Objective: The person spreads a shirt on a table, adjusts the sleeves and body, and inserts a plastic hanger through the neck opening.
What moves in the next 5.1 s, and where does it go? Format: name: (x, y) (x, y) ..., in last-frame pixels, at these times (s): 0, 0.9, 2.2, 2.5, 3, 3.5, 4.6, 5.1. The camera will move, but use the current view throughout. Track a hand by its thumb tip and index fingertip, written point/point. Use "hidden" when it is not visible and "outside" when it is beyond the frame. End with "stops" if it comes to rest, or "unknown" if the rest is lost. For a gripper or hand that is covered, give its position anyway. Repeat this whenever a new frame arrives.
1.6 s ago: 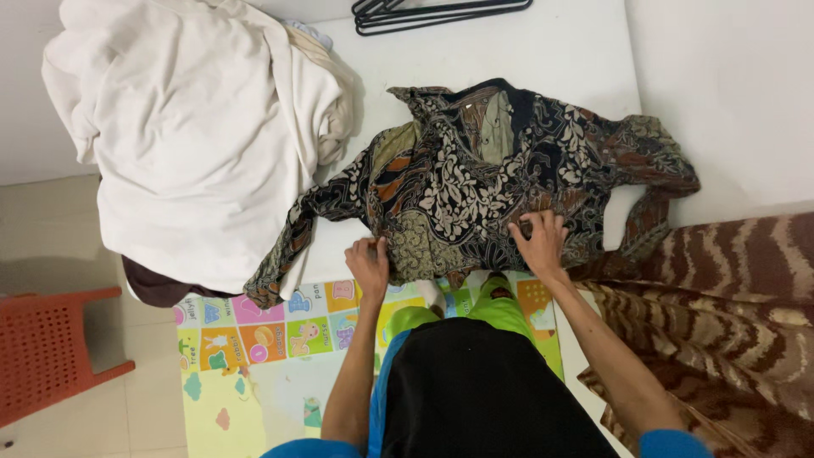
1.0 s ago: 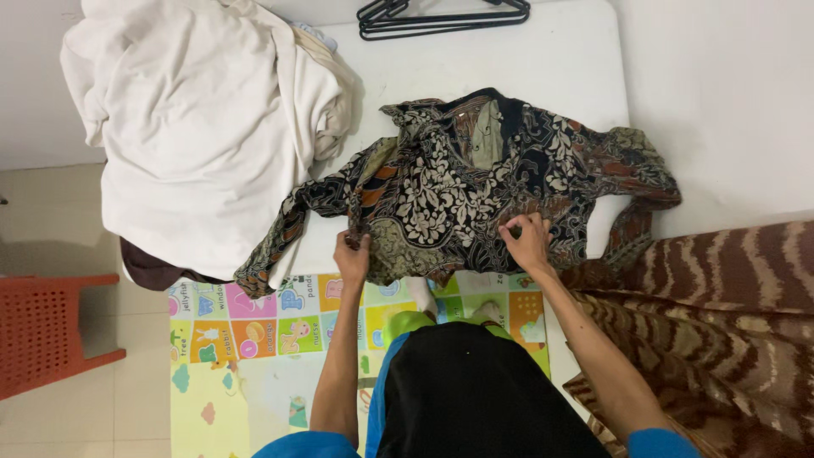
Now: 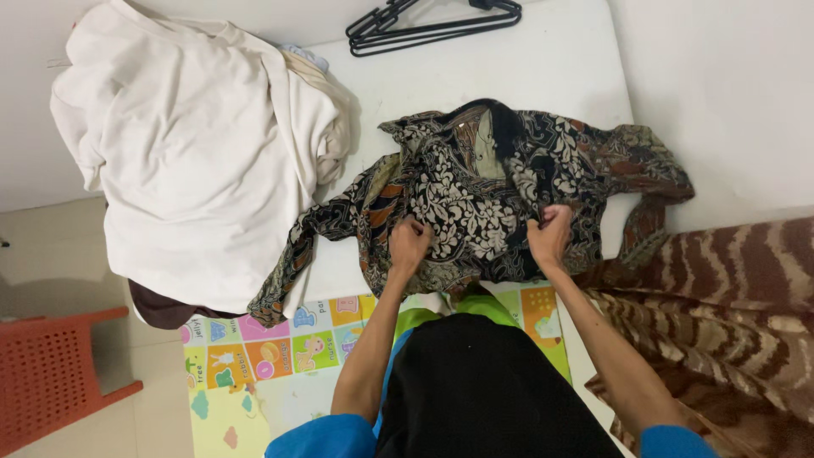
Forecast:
dark patterned batik shirt: (478, 204) (486, 187) (482, 172) (482, 172) (482, 172) (482, 172) (476, 179) (481, 175)
black plastic hanger: hidden hidden outside outside outside (459, 77) (449, 139) (441, 135)
left hand: (430, 226)/(422, 232) (419, 134)/(393, 134) (386, 4)/(391, 7) (390, 8)/(396, 14) (393, 8)/(398, 12) (407, 95)/(404, 105) (427, 138)/(415, 127) (389, 134)/(389, 130)
right hand: (533, 221)/(548, 215) (491, 165)/(491, 153) outside outside outside (513, 63)/(500, 77) (490, 150)/(499, 132) (531, 117)/(530, 115)

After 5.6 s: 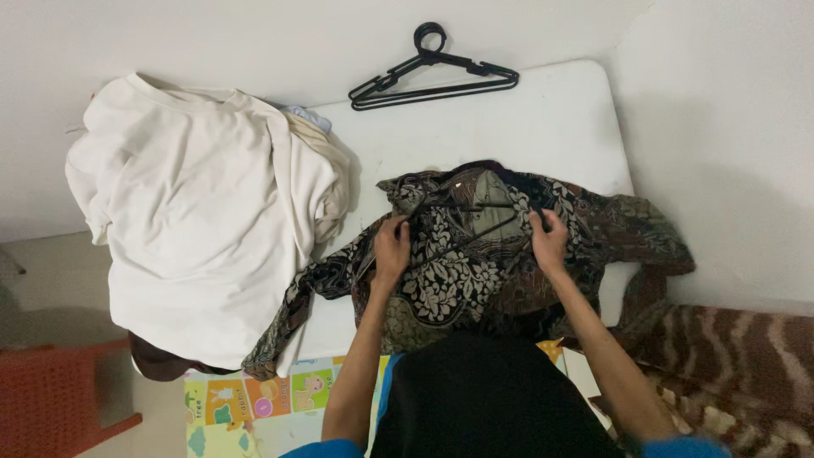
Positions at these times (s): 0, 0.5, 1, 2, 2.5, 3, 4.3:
dark patterned batik shirt: (476, 261) (479, 265) (483, 256) (473, 264) (476, 270) (473, 275) (464, 280)
black plastic hanger: (452, 216) (464, 201) (478, 179) (473, 191) (464, 216) stops
left hand: (404, 221)/(402, 216) (450, 216)/(448, 209) (457, 202)/(467, 189) (394, 228)/(387, 229) (437, 262)/(424, 249) (429, 228)/(387, 219) (407, 225)/(401, 221)
right hand: (533, 215)/(532, 214) (483, 247)/(489, 239) (500, 187)/(506, 167) (508, 183)/(511, 171) (487, 216)/(493, 196) (502, 259)/(505, 232) (511, 238)/(508, 230)

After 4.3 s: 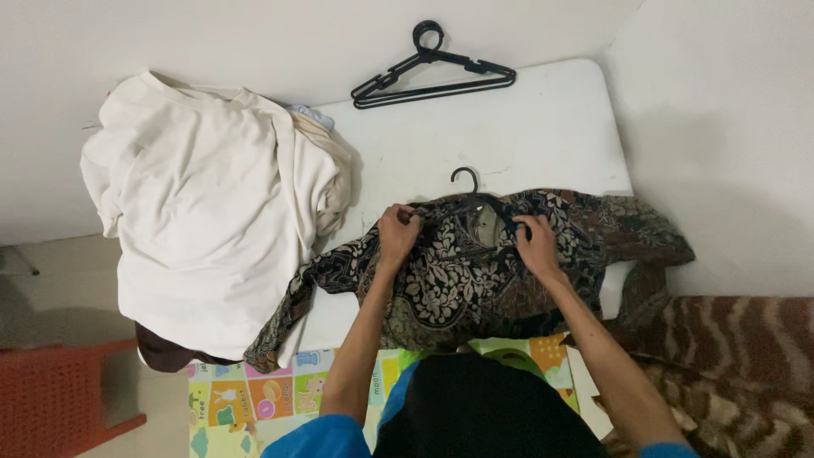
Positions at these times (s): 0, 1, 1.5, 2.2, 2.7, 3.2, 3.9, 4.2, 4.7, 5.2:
dark patterned batik shirt: (473, 271) (480, 276) (479, 270) (480, 246) (479, 243) (475, 254) (472, 264) (470, 265) (472, 266) (473, 271)
left hand: (415, 216)/(409, 212) (461, 257)/(451, 255) (442, 234)/(433, 221) (434, 179)/(427, 169) (447, 238)/(443, 235) (450, 276)/(434, 280) (457, 309)/(447, 310) (463, 310)/(448, 315) (458, 309)/(448, 311) (463, 306)/(452, 306)
right hand: (519, 228)/(516, 220) (492, 245)/(498, 240) (501, 211)/(508, 196) (496, 171)/(500, 160) (498, 222)/(501, 220) (494, 236)/(499, 237) (477, 301)/(490, 303) (470, 293)/(486, 295) (477, 302)/(493, 305) (469, 302)/(483, 304)

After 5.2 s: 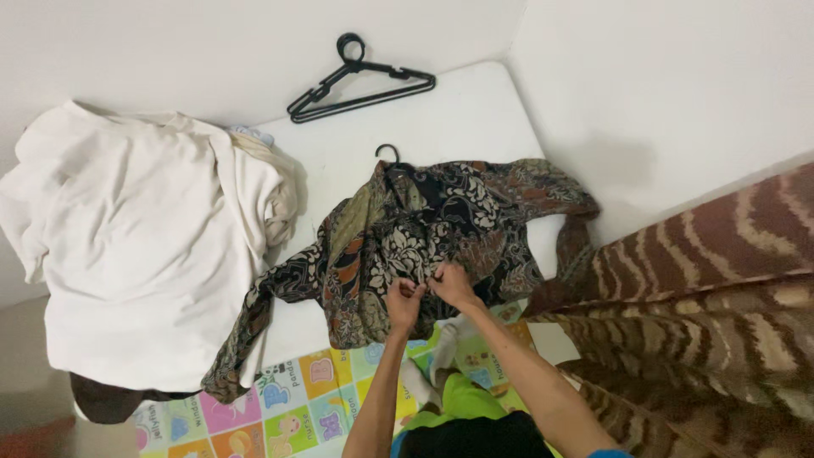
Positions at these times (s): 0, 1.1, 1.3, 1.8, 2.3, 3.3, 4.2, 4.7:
right hand: (427, 278)/(440, 279) (431, 278)/(437, 276) (427, 277)/(438, 271) (435, 275)/(440, 271) (446, 265)/(446, 269) (448, 271)/(446, 271) (436, 269)/(441, 281) (432, 276)/(434, 285)

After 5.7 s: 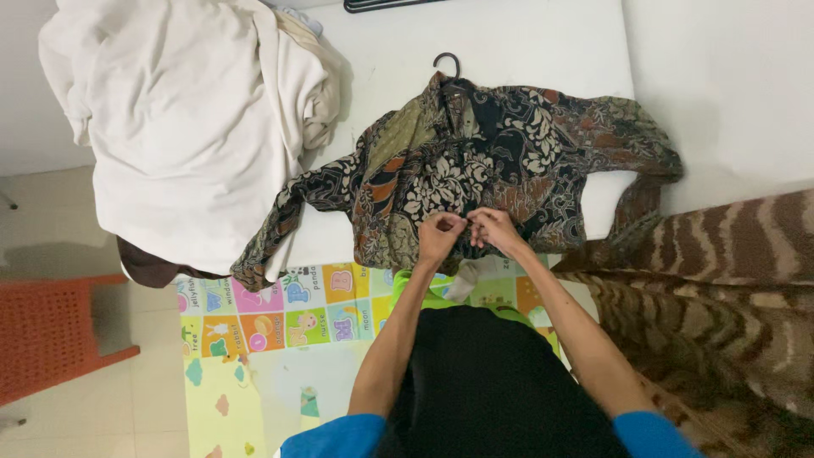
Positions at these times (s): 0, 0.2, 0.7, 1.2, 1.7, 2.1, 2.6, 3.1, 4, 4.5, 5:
left hand: (462, 220)/(458, 219) (464, 222)/(459, 219) (459, 219)/(455, 219) (460, 220)/(455, 220) (458, 219)/(458, 213) (456, 217)/(450, 208) (460, 200)/(444, 202) (448, 204)/(443, 205) (460, 222)/(448, 207) (442, 216)/(443, 220) (443, 211)/(430, 209)
right hand: (478, 216)/(468, 219) (480, 214)/(468, 218) (471, 216)/(469, 219) (469, 220)/(467, 221) (470, 222)/(467, 222) (473, 217)/(467, 220) (479, 202)/(479, 194) (497, 192)/(506, 184) (494, 200)/(492, 188) (487, 212)/(486, 200) (497, 201)/(493, 202)

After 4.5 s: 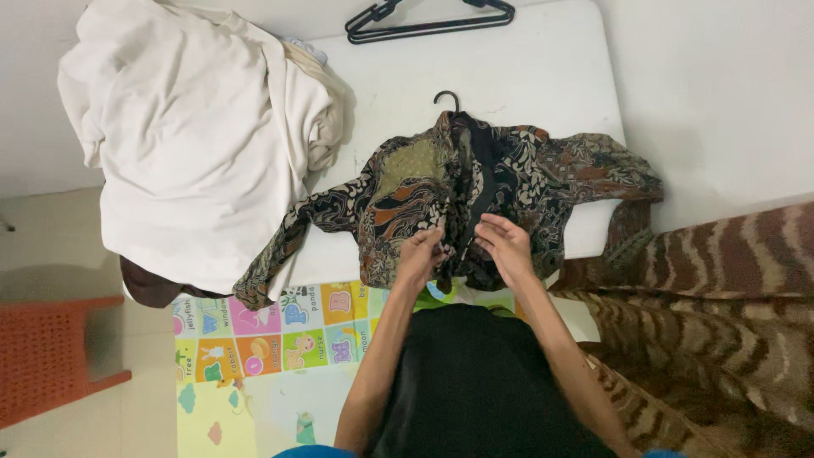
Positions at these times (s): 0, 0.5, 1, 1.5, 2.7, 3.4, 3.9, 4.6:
left hand: (439, 231)/(439, 235) (440, 227)/(427, 224) (432, 223)/(435, 232) (458, 211)/(455, 218) (422, 208)/(428, 210) (433, 208)/(426, 215) (437, 211)/(428, 213) (446, 211)/(433, 214)
right hand: (482, 228)/(482, 216) (493, 217)/(488, 218) (492, 221)/(499, 217) (499, 216)/(497, 214) (484, 206)/(483, 215) (480, 202)/(475, 209) (467, 210)/(466, 211) (473, 208)/(472, 203)

